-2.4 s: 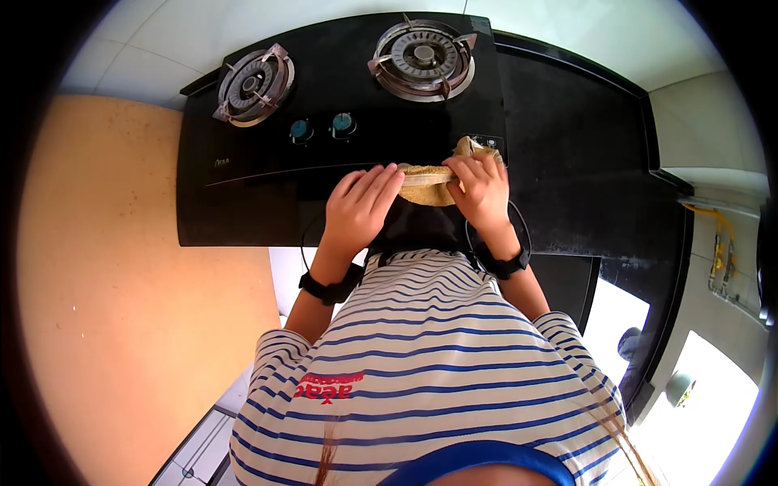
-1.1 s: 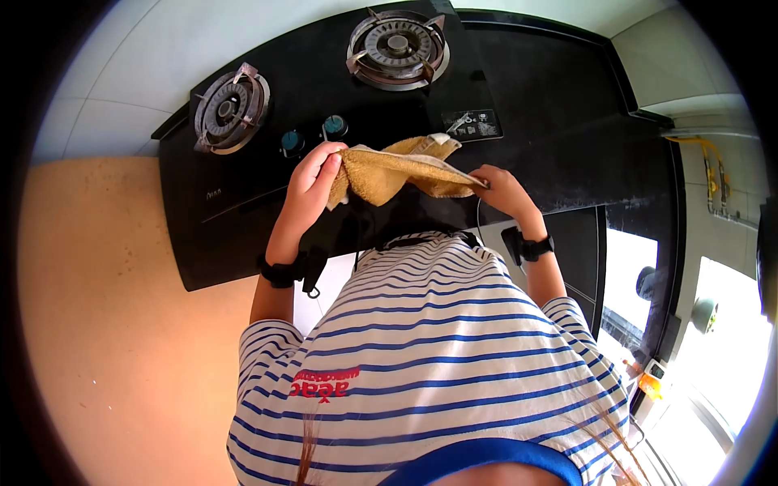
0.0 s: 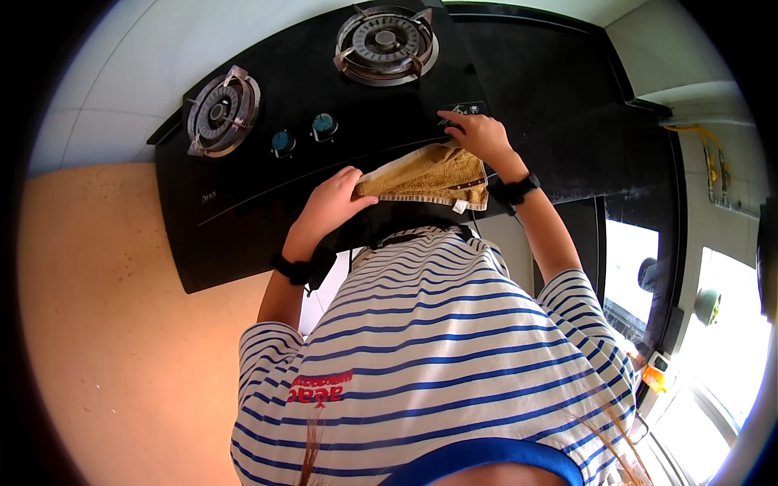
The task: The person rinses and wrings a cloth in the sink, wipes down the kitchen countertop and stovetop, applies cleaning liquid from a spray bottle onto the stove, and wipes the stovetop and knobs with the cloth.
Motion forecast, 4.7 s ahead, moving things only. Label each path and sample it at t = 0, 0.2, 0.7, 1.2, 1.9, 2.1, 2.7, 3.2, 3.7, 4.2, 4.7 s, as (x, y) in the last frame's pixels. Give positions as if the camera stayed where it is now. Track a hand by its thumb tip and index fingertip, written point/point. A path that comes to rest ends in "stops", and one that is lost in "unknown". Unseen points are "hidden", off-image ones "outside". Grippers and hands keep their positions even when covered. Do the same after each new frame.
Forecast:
yellow-brown cloth: (430, 177) (428, 177) (432, 174) (444, 169) (486, 148) (462, 156) (468, 161) (437, 170) (409, 190) (405, 197) (403, 202)
clear plastic film: (463, 112) (461, 112) (465, 112) (479, 117) (480, 111) (459, 125) (408, 157) (339, 152) (266, 251) (254, 361) hidden
left hand: (375, 200)/(359, 181) (371, 202)/(355, 187) (376, 195)/(359, 182) (378, 194)/(363, 185) (453, 140)/(450, 107) (462, 137)/(463, 114) (397, 149)/(404, 144) (338, 159)/(344, 143) (269, 258)/(265, 247) (260, 364)/(248, 360) (258, 324)/(239, 328)
right hand: (447, 127)/(445, 117) (446, 124)/(440, 119) (452, 119)/(450, 117) (489, 110)/(485, 109) (498, 103)/(491, 96) (472, 120)/(463, 112) (409, 159)/(411, 143) (413, 170)/(401, 148) (417, 180)/(406, 174) (408, 185)/(398, 179) (408, 192)/(398, 189)

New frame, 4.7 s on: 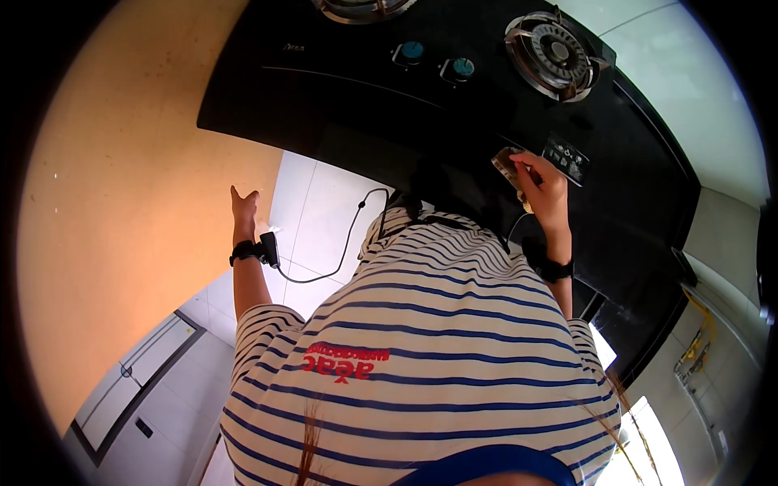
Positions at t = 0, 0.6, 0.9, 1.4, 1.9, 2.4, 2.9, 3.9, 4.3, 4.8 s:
yellow-brown cloth: (511, 170) (568, 169) (592, 155) (556, 120) (555, 113) (547, 111) (524, 132) (490, 151) stops
small blue protective film: (463, 67) (463, 67) (463, 67) (463, 67) (463, 67) (463, 67) (463, 67) (464, 58) (460, 57) (457, 47)
left hand: (258, 193)/(233, 188) (473, 169)/(486, 123) (506, 124)/(533, 101) (539, 143)/(547, 104) (553, 110)/(555, 78) (524, 118)/(540, 99) (477, 151)/(491, 137) (471, 58)/(464, 55) (468, 53)/(463, 48) (466, 39)/(461, 36)
right hand: (521, 165)/(516, 157) (558, 164)/(553, 147) (667, 191)/(670, 181) (548, 125)/(585, 121) (561, 96)/(593, 87) (545, 117)/(575, 106) (535, 151)/(544, 137) (498, 179)/(498, 174) stops

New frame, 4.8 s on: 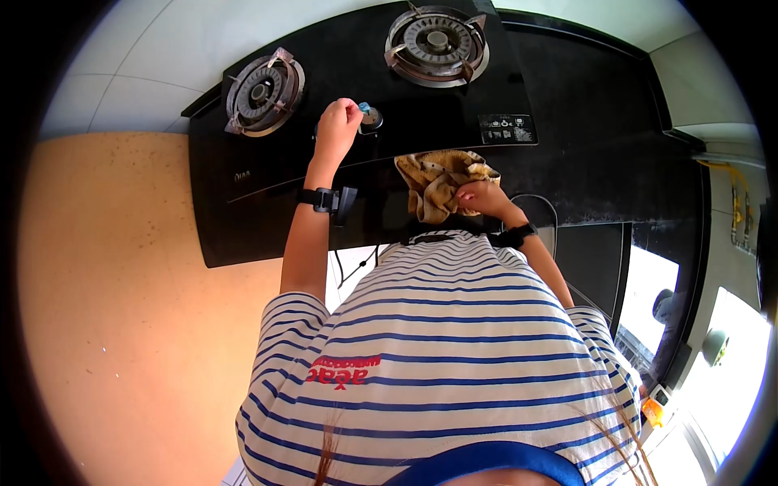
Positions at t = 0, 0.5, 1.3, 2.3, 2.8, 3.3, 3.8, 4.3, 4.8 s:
yellow-brown cloth: (440, 182) (438, 184) (437, 187) (440, 182) (429, 187) (385, 174) (376, 168) (472, 187) (595, 315)
small blue protective film: (363, 108) (332, 122) (317, 136) (343, 146) hidden hidden hidden hidden hidden
left hand: (357, 108)/(353, 107) (324, 124)/(322, 123) (314, 140)/(312, 137) (338, 149)/(334, 146) (298, 303)/(291, 301) (303, 262)/(302, 257) (370, 174)/(361, 152) (464, 224)/(468, 201) (586, 308)/(590, 298)
right hand: (459, 202)/(458, 197) (458, 203)/(456, 197) (457, 206)/(454, 198) (461, 202)/(458, 196) (449, 201)/(443, 192) (380, 138)/(380, 127) (375, 153)/(378, 147) (471, 224)/(476, 216) (600, 330)/(601, 326)

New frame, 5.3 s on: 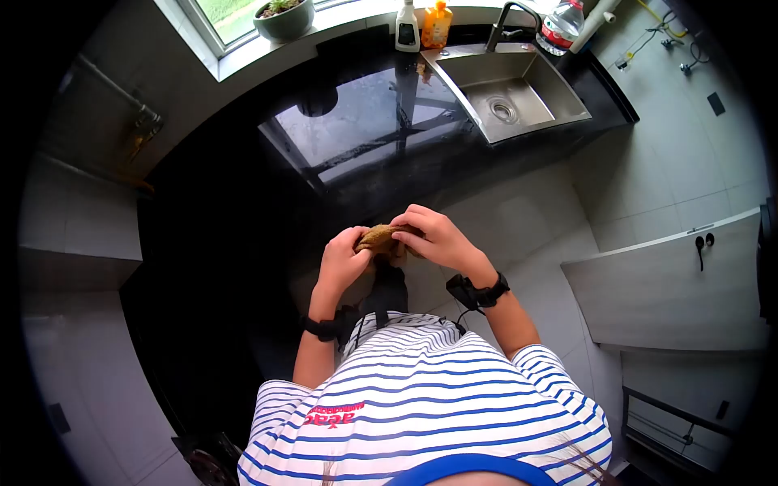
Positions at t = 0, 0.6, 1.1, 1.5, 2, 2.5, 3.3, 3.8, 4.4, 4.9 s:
yellow-brown cloth: (382, 241) (398, 164) (395, 180) (403, 186) (362, 347) (415, 470) outside outside stops
white spray bottle: (407, 27) (407, 27) (408, 31) (393, 47) (312, 176) (305, 457) outside outside outside outside
left hand: (364, 248)/(366, 232) (395, 169)/(401, 157) (397, 180)/(398, 170) (401, 199)/(400, 189) (385, 390)/(370, 382) outside outside outside outside outside
right hand: (398, 237)/(396, 227) (449, 30)/(449, 17) (397, 33)/(409, 17) (387, 44)/(384, 40) (324, 181)/(307, 211) (290, 471)/(284, 464) outside outside outside outside

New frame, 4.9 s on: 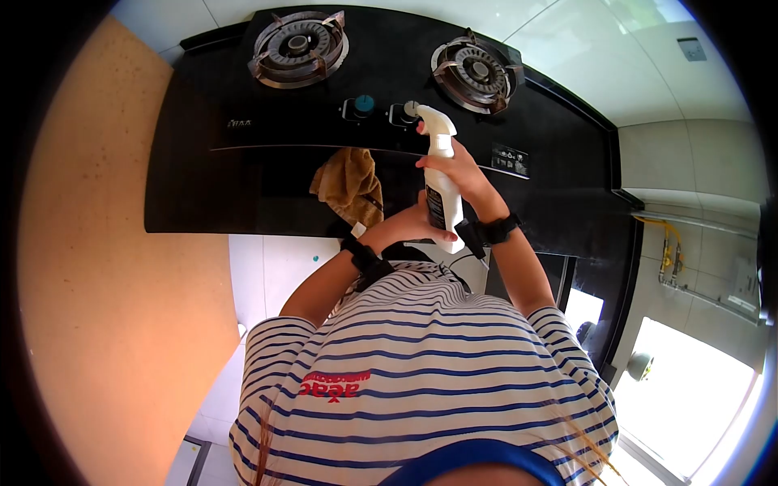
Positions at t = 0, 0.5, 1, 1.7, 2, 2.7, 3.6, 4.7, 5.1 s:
white spray bottle: (441, 179) (442, 176) (439, 175) (438, 174) (436, 173) (436, 175) (442, 172) (454, 157) (452, 162)
left hand: (452, 241)/(432, 192) (454, 235)/(433, 189) (450, 233)/(428, 188) (451, 232)/(428, 189) (448, 231)/(424, 188) (445, 232)/(425, 188) (450, 229)/(428, 183) (333, 348)/(337, 360) (333, 346)/(337, 358)
right hand: (425, 159)/(421, 135) (424, 156)/(418, 134) (423, 150)/(417, 135) (420, 148)/(412, 130) (419, 148)/(409, 127) (420, 151)/(416, 131) (429, 149)/(422, 125) (439, 138)/(434, 111) (434, 143)/(429, 123)

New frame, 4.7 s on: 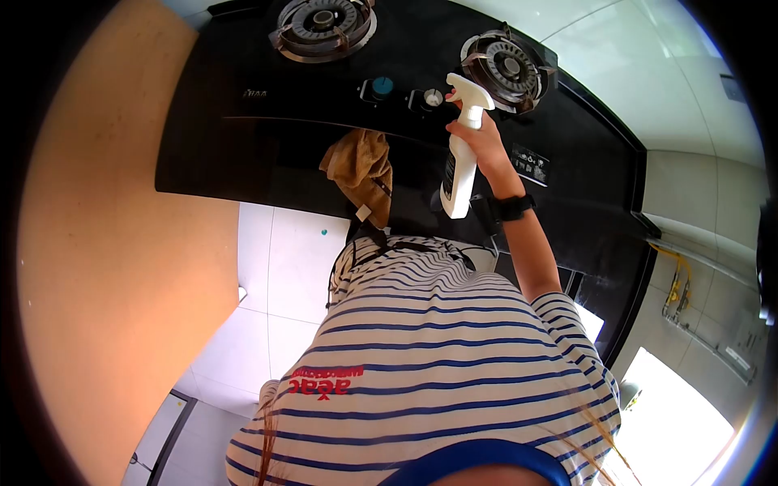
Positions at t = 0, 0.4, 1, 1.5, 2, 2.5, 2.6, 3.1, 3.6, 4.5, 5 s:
yellow-brown cloth: (361, 171) (361, 171) (361, 171) (361, 171) (361, 171) (361, 171) (361, 171) (361, 171) (361, 171) (381, 149) (400, 152)
white spray bottle: (463, 148) (462, 153) (457, 160) (451, 165) (451, 158) (447, 161) (447, 163) (449, 161) (458, 169) (494, 189) (554, 260)
left hand: (326, 322)/(329, 335) (326, 320)/(329, 333) (303, 268)/(300, 279) (418, 165)/(410, 145) (461, 204)/(442, 151) (457, 206)/(444, 156) (457, 207)/(445, 158) (458, 205)/(444, 157) (462, 212)/(453, 161) (401, 170)/(402, 149) (415, 164)/(411, 162)
right hand: (449, 127)/(449, 100) (446, 132)/(443, 111) (442, 138)/(433, 120) (440, 139)/(432, 121) (436, 129)/(434, 106) (435, 129)/(429, 118) (435, 130)/(430, 121) (439, 127)/(434, 119) (447, 136)/(444, 125) (484, 173)/(497, 154) (563, 252)/(586, 242)

